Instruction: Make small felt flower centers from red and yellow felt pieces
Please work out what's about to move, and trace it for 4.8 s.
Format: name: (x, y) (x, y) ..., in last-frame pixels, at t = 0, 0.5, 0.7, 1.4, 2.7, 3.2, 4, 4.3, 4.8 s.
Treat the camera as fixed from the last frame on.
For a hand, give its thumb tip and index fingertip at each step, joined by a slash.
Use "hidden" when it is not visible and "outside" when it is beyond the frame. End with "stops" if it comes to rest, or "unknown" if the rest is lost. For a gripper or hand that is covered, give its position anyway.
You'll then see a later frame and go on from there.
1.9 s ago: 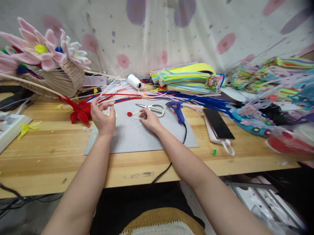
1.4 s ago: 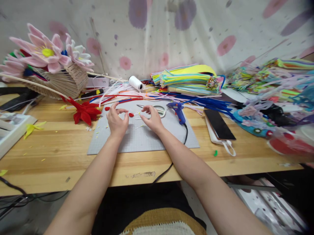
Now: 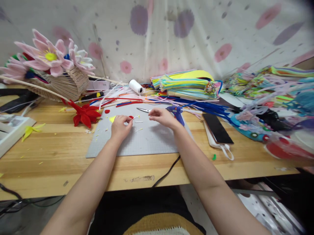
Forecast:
blue hot glue gun: (177, 113) (177, 113) (175, 110) (156, 118) (155, 118) (157, 118) (156, 118) (156, 118) (178, 108)
right hand: (149, 119)/(149, 117) (180, 119)/(183, 117) (172, 113)/(174, 113) (152, 123)/(156, 126) (152, 123)/(158, 128) (153, 122)/(158, 127) (152, 124)/(156, 126) (152, 124)/(155, 125) (172, 111)/(173, 116)

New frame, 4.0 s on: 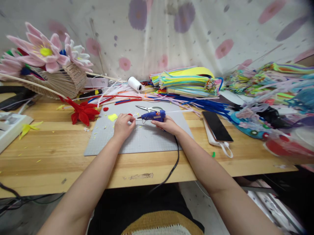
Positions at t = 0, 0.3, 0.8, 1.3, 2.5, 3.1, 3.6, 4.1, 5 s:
blue hot glue gun: (155, 116) (155, 116) (178, 106) (179, 110) stops
thin white stick: (137, 119) (137, 119) (134, 115) (107, 105) (97, 108) (127, 116) (132, 118) stops
small yellow felt strip: hidden hidden hidden hidden (115, 117) (139, 117) (136, 118) stops
left hand: (134, 120)/(135, 122) (134, 120)/(135, 121) (129, 116)/(129, 118) (106, 106)/(105, 107) (97, 112)/(97, 114) (126, 118)/(126, 120) (132, 118)/(131, 120) stops
right hand: (151, 122)/(155, 124) (151, 122)/(154, 123) (171, 109)/(172, 114) (175, 119)/(181, 114) (118, 116)/(116, 115) (139, 116)/(139, 114) (137, 117)/(139, 116) stops

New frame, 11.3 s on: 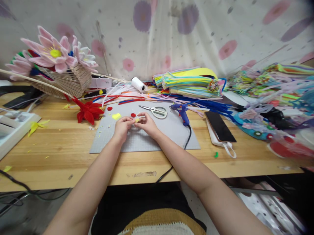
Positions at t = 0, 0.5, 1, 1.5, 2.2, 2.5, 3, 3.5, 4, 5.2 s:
left hand: (137, 121)/(131, 123) (138, 119)/(136, 120) (138, 118)/(134, 121) (138, 119)/(132, 122) (137, 118)/(136, 119) stops
right hand: (134, 125)/(138, 117) (135, 122)/(140, 116) (138, 118)/(142, 115) (135, 122)/(140, 114) stops

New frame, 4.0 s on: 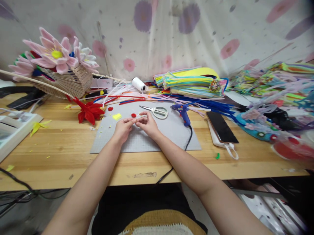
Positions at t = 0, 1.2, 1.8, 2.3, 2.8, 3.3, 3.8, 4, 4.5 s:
blue hot glue gun: (182, 112) (182, 112) (182, 112) (169, 114) (155, 116) (154, 119) stops
right hand: (135, 123)/(140, 115) (136, 123)/(140, 117) (155, 119)/(158, 115) unknown

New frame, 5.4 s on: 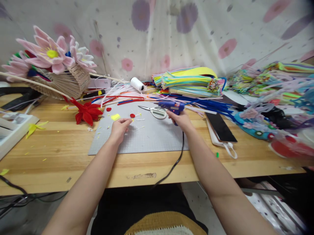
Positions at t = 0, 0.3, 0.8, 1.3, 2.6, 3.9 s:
blue hot glue gun: (173, 106) (179, 109) stops
small yellow felt strip: (133, 120) (133, 119) (132, 119) (133, 120) (133, 122) (144, 126)
left hand: (133, 119)/(131, 120) (133, 120)/(131, 120) (133, 119)/(130, 119) (134, 119)/(131, 119) (128, 113)/(126, 112) (144, 124)/(137, 109)
right hand: (166, 111)/(168, 117) (174, 110)/(178, 113) (170, 120)/(178, 118) (130, 122)/(135, 115) (133, 123)/(138, 117) (149, 113)/(151, 110)

